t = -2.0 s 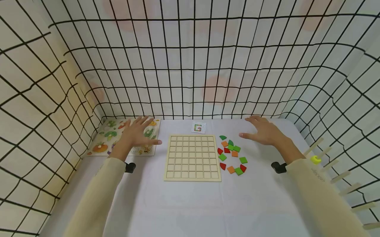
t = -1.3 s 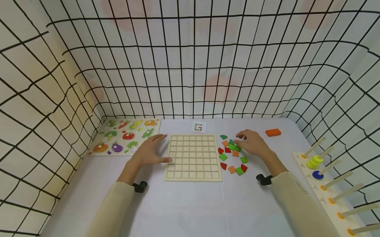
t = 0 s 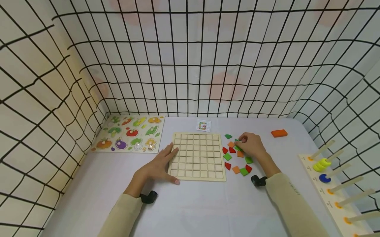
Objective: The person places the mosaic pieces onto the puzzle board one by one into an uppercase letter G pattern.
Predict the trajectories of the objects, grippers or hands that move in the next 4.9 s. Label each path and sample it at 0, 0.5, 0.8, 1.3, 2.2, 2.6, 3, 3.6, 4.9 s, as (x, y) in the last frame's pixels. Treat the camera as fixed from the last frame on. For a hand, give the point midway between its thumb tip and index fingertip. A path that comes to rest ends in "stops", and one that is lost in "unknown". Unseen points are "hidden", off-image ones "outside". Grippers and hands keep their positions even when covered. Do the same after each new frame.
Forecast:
dark green rounded mosaic piece: (237, 141) (239, 141) (239, 141) (230, 138) (192, 141) (187, 141) stops
right hand: (239, 142) (242, 144) (243, 143) (231, 140) (195, 142) (190, 142) (190, 143) (193, 141) (248, 148)

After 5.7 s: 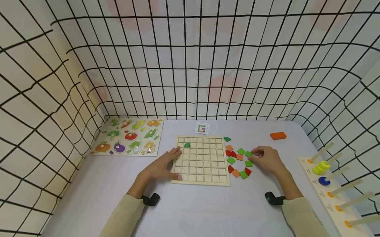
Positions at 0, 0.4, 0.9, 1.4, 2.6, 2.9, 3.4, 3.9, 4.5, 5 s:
light green square mosaic piece: (248, 154) (248, 152) (238, 147) (219, 146) (193, 144) stops
right hand: (252, 155) (252, 153) (241, 148) (222, 146) (196, 145) (197, 145) (215, 143) (233, 146) (242, 158) (244, 157)

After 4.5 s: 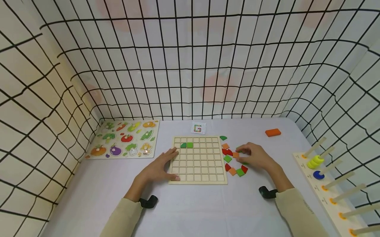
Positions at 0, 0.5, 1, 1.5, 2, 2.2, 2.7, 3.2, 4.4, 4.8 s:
orange square mosaic piece: (236, 155) (236, 154) (235, 151) (227, 145) (212, 144) (207, 143) (199, 143) (196, 144) stops
right hand: (238, 155) (240, 155) (238, 152) (229, 147) (215, 145) (210, 144) (202, 143) (200, 144) (221, 138) (227, 138)

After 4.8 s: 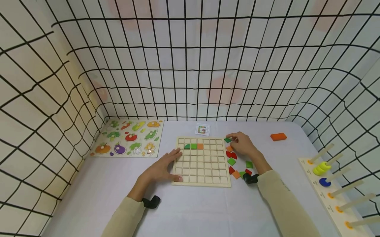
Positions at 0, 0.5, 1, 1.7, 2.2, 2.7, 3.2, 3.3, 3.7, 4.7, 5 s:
dark green rounded mosaic piece: (228, 140) (227, 141) (229, 140) (221, 142) (211, 144) (207, 146) stops
right hand: (231, 140) (230, 141) (231, 141) (224, 143) (213, 145) (209, 146) (208, 147) (209, 147) (213, 146) (247, 150) (249, 152)

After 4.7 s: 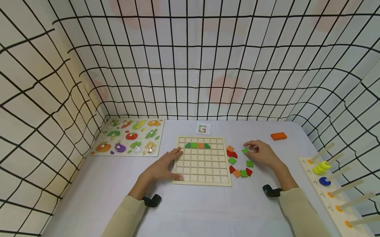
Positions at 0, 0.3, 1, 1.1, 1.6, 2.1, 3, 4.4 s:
light green square mosaic piece: (245, 151) (246, 151) (246, 151) (245, 151) (239, 148) (220, 148) (195, 150) (187, 151)
right hand: (247, 149) (250, 151) (249, 152) (249, 151) (242, 149) (224, 149) (198, 150) (191, 151)

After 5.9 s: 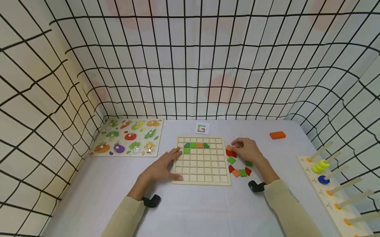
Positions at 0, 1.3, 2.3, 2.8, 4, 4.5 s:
orange square mosaic piece: (229, 147) (235, 146) (222, 149) (207, 152) (187, 156) (186, 157)
right hand: (234, 146) (238, 146) (225, 150) (210, 153) (191, 155) (190, 156)

